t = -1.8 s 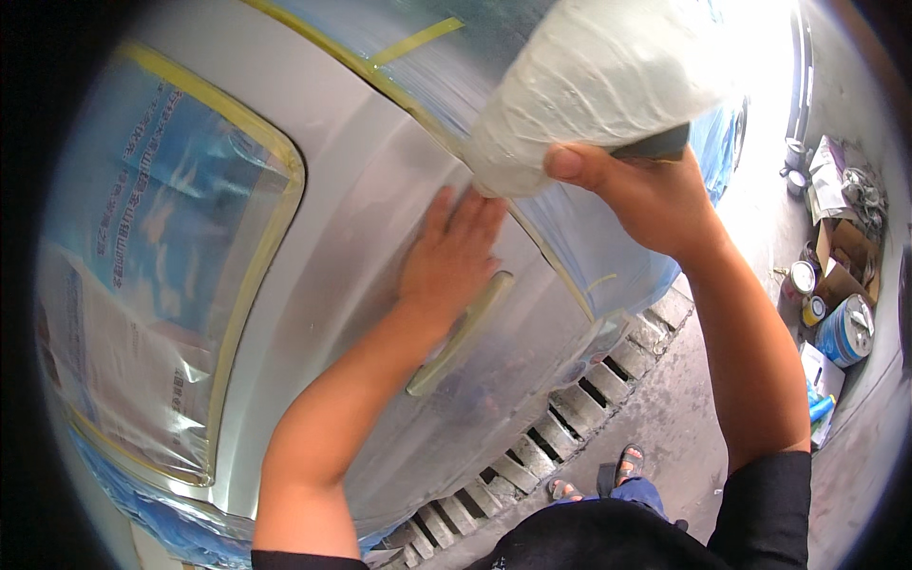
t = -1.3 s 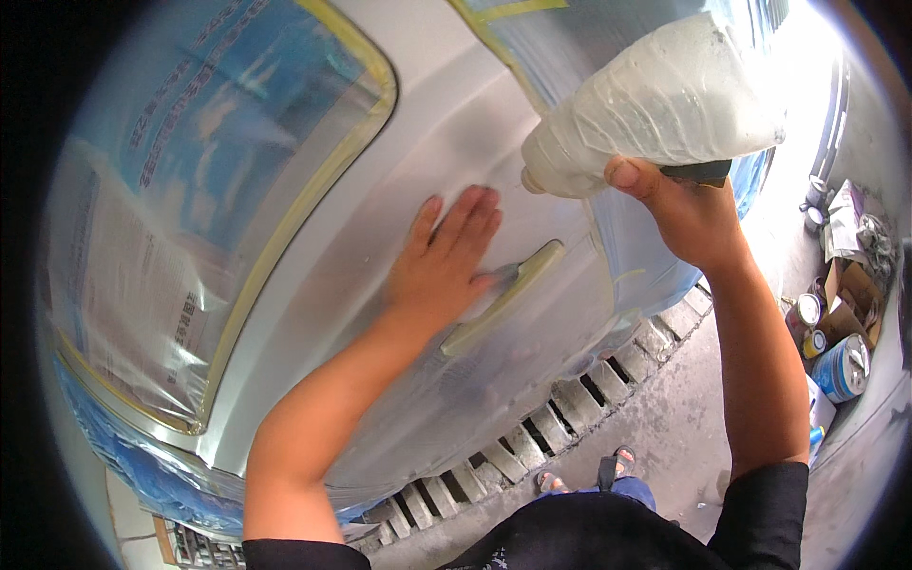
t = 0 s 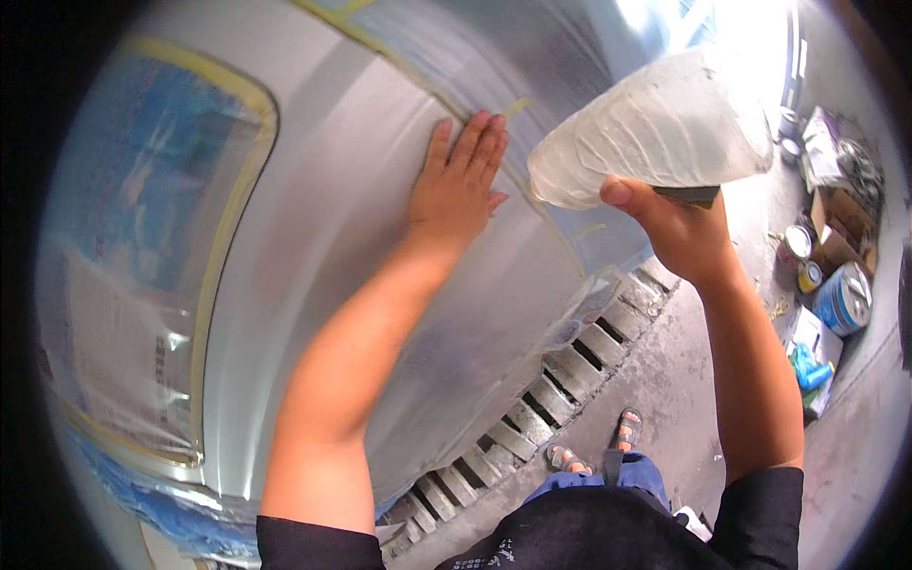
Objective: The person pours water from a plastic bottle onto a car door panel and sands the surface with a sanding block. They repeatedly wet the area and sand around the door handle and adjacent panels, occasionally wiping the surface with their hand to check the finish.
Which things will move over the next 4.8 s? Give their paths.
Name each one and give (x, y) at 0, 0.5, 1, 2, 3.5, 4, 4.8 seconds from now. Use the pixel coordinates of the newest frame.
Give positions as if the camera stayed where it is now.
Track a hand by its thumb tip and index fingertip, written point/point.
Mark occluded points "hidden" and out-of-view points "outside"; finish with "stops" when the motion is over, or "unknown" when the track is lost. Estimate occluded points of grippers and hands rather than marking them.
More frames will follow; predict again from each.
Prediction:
clear plastic water bottle: (653, 131) (504, 212) (425, 385) (347, 450) (330, 404) (333, 407) (340, 405)
dark sandpaper sanding block: (690, 195) (552, 285) (457, 428) (513, 404) (469, 312) (435, 361) (452, 344)
left hand: (503, 194)/(502, 135) (388, 354)/(396, 317) (374, 438)/(376, 412) (391, 485)/(375, 414) (333, 464)/(333, 381) (331, 459)/(328, 383) (340, 443)/(330, 385)
right hand: (601, 191)/(606, 159) (445, 303)/(456, 249) (392, 434)/(399, 393) (506, 406)/(504, 384) (457, 333)/(475, 297) (426, 375)/(448, 344) (433, 354)/(471, 325)

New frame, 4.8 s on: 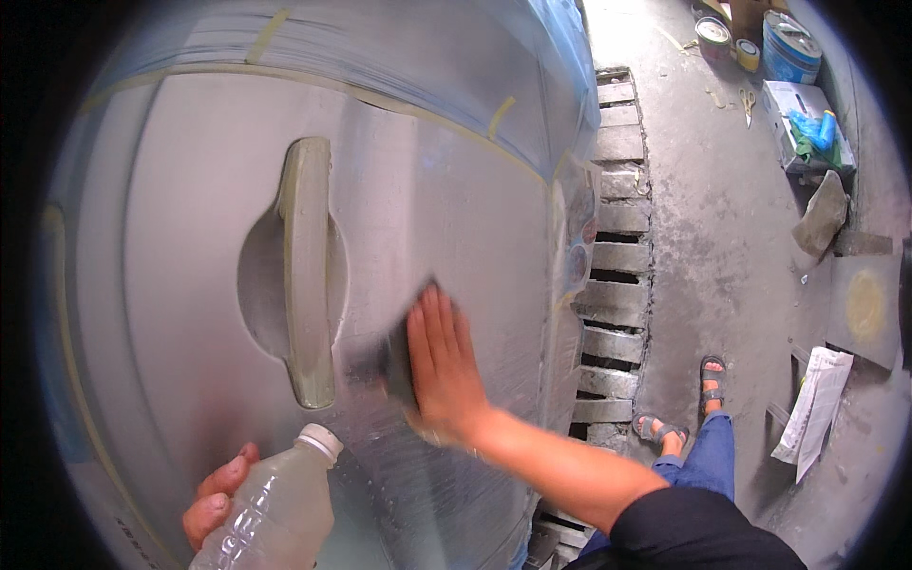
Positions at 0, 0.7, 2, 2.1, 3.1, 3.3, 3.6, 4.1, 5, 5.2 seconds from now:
clear plastic water bottle: (271, 520) (286, 511) (288, 513) (285, 514) (293, 506) (287, 507) (286, 505) (277, 505) (290, 506) (294, 506)
dark sandpaper sanding block: (416, 351) (417, 213) (431, 359) (429, 364) (410, 252) (426, 399) (409, 292) (425, 401) (426, 392) (402, 229)
left hand: (322, 568)/(217, 498) (266, 548)/(222, 490) (251, 539)/(211, 455) (241, 530)/(206, 450) (330, 569)/(233, 497) (289, 567)/(213, 479) (288, 551)/(220, 488) (209, 516)/(215, 468) (267, 553)/(232, 499) (274, 551)/(229, 499)
right hand: (407, 379)/(418, 308) (374, 243)/(429, 172) (401, 339)/(436, 269) (402, 365)/(433, 296) (405, 310)/(405, 238) (421, 402)/(406, 351) (410, 340)/(403, 275) (416, 403)/(402, 351) (420, 393)/(411, 343) (382, 293)/(415, 211)

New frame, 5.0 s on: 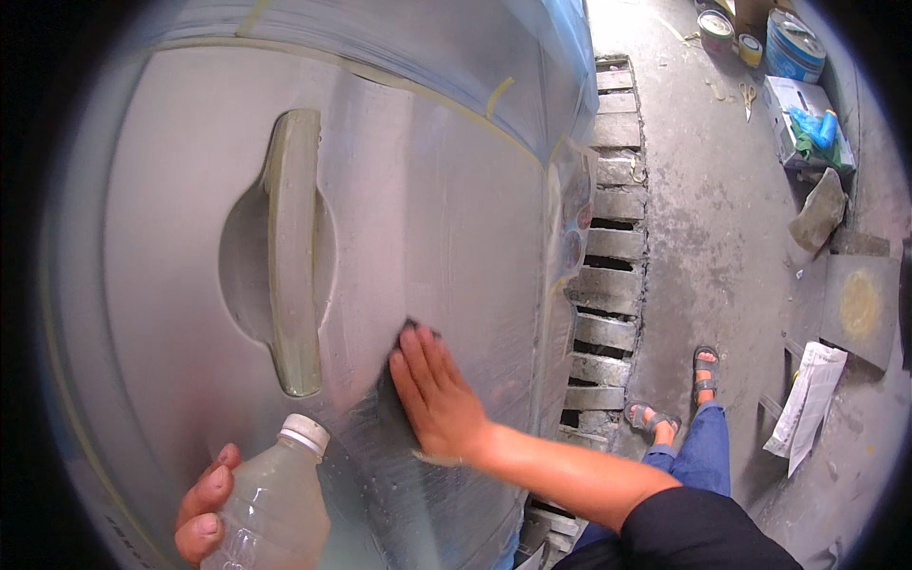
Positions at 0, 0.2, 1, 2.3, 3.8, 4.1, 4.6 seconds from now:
clear plastic water bottle: (271, 510) (274, 510) (277, 512) (292, 520) outside outside outside
dark sandpaper sanding block: (410, 385) (386, 212) (390, 195) (401, 238) (406, 459) (419, 501) (399, 445)
left hand: (250, 559)/(211, 504) (256, 558)/(207, 504) (275, 565)/(207, 527) (276, 547)/(222, 503) outside outside outside
right hand: (404, 386)/(394, 333) (363, 280)/(399, 192) (365, 250)/(406, 167) (378, 284)/(413, 198) (415, 480)/(400, 441) (423, 499)/(411, 467) (409, 478)/(399, 431)

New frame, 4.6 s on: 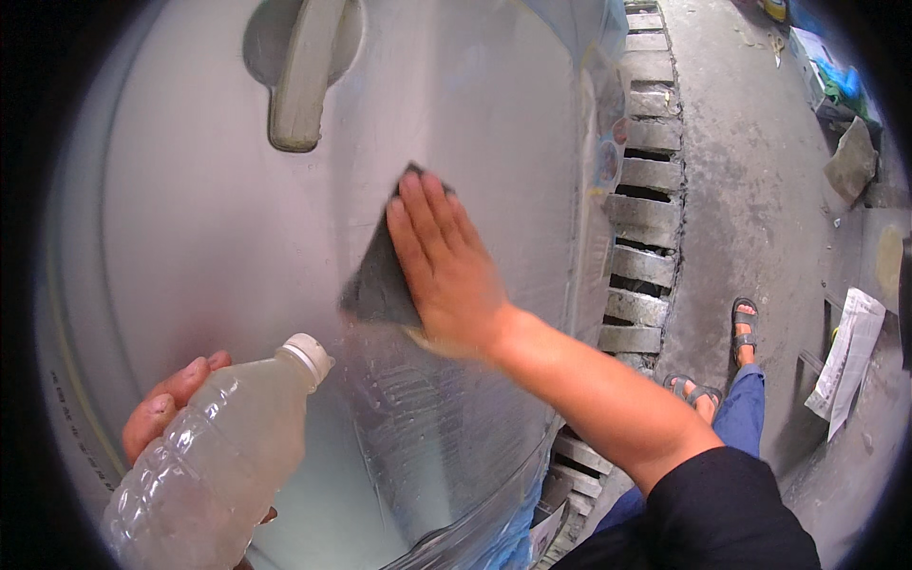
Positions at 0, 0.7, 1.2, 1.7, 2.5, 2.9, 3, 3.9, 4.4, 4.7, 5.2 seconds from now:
clear plastic water bottle: (214, 459) (216, 448) (220, 442) (219, 437) (223, 439) (224, 439) (223, 443) (232, 441) (229, 436) (225, 428) (224, 428)
dark sandpaper sanding block: (396, 256) (406, 352) (389, 243) (400, 294) (404, 313) (417, 338) (412, 338) (409, 209) (411, 311) (404, 260) (412, 322)
left hand: (292, 552)/(164, 406) (305, 552)/(165, 395) (301, 540)/(164, 392) (293, 529)/(166, 396) (284, 514)/(166, 394) (258, 505)/(176, 397) (247, 499)/(178, 397) (261, 511)/(170, 397) (182, 446)/(184, 400) (175, 441)/(178, 394) (172, 442)/(176, 393)
right hand: (402, 312)/(398, 233) (403, 370)/(393, 303) (380, 314)/(386, 226) (394, 338)/(393, 267) (406, 325)/(398, 253) (409, 356)/(400, 281) (414, 352)/(402, 281) (419, 270)/(413, 188) (409, 329)/(415, 250) (401, 306)/(418, 216) (417, 326)/(415, 251)

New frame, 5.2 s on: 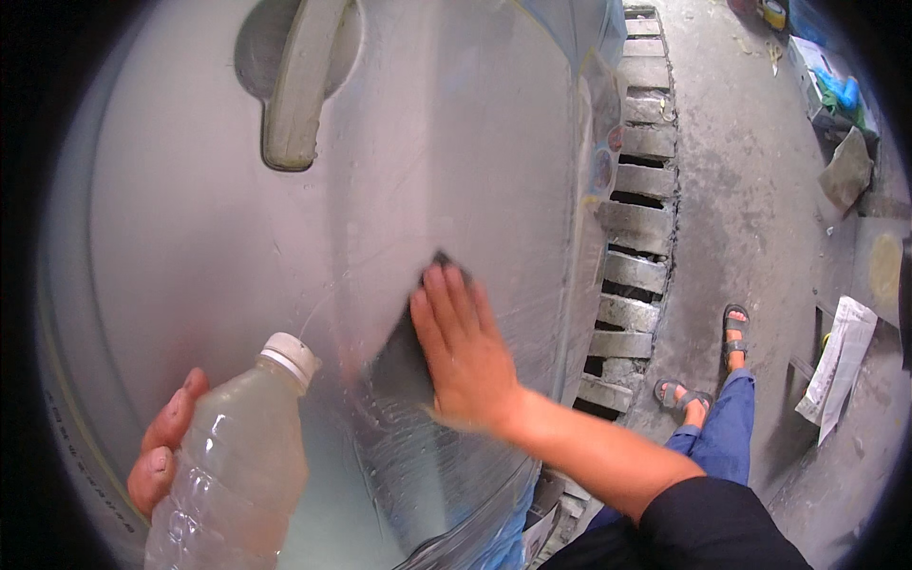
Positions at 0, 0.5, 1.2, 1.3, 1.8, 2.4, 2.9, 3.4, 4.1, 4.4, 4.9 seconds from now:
dark sandpaper sanding block: (419, 339) (402, 256) (400, 283) (394, 232) (414, 365) (399, 235) (412, 335) (433, 385) (409, 367) (397, 263) (423, 362)
left hand: (179, 481)/(179, 430) (181, 481)/(180, 427) (177, 484)/(178, 423) (177, 484)/(178, 421) (174, 491)/(176, 425) (168, 484)/(166, 411) (181, 499)/(161, 414) (194, 506)/(159, 411) (190, 511)/(140, 406) (198, 521)/(136, 413) (193, 520)/(125, 410)
right hand: (423, 342)/(422, 267) (405, 321)/(393, 238) (392, 338)/(393, 236) (383, 316)/(390, 211) (399, 377)/(395, 299) (395, 308)/(393, 225) (410, 375)/(403, 308) (424, 396)/(421, 330) (417, 402)/(406, 337) (404, 340)/(407, 263) (418, 379)/(418, 309)

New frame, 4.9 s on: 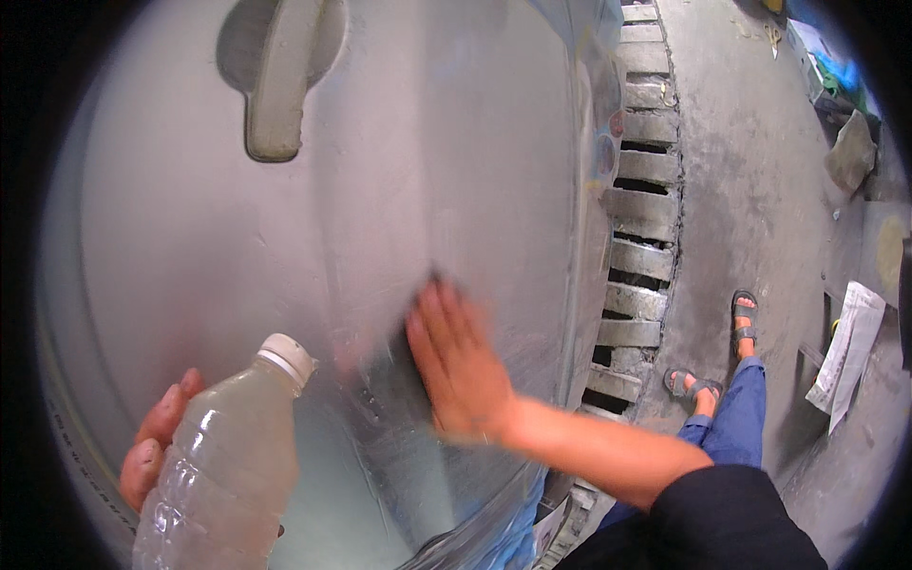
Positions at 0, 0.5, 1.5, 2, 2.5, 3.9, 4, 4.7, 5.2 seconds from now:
clear plastic water bottle: (224, 463) (233, 468) (231, 424) (245, 401) (246, 399) (247, 413) (247, 406) (247, 396) (251, 413)
dark sandpaper sanding block: (425, 353) (435, 380) (395, 162) (401, 72) (405, 60) (424, 194) (429, 214) (417, 44) (406, 126)
left hand: (192, 518)/(127, 412) (176, 516)/(130, 435) (162, 464)/(157, 393) (171, 408)/(173, 351) (176, 394)/(179, 340) (180, 383)/(185, 331) (179, 379)/(185, 327) (177, 373)/(185, 323) (175, 402)/(180, 348)
right hand: (420, 371)/(418, 299) (416, 381)/(420, 310) (382, 199)/(415, 117) (391, 129)/(412, 52) (387, 116)/(408, 40) (393, 209)/(431, 126) (392, 203)/(433, 120) (381, 81)/(436, 20) (388, 150)/(420, 73)

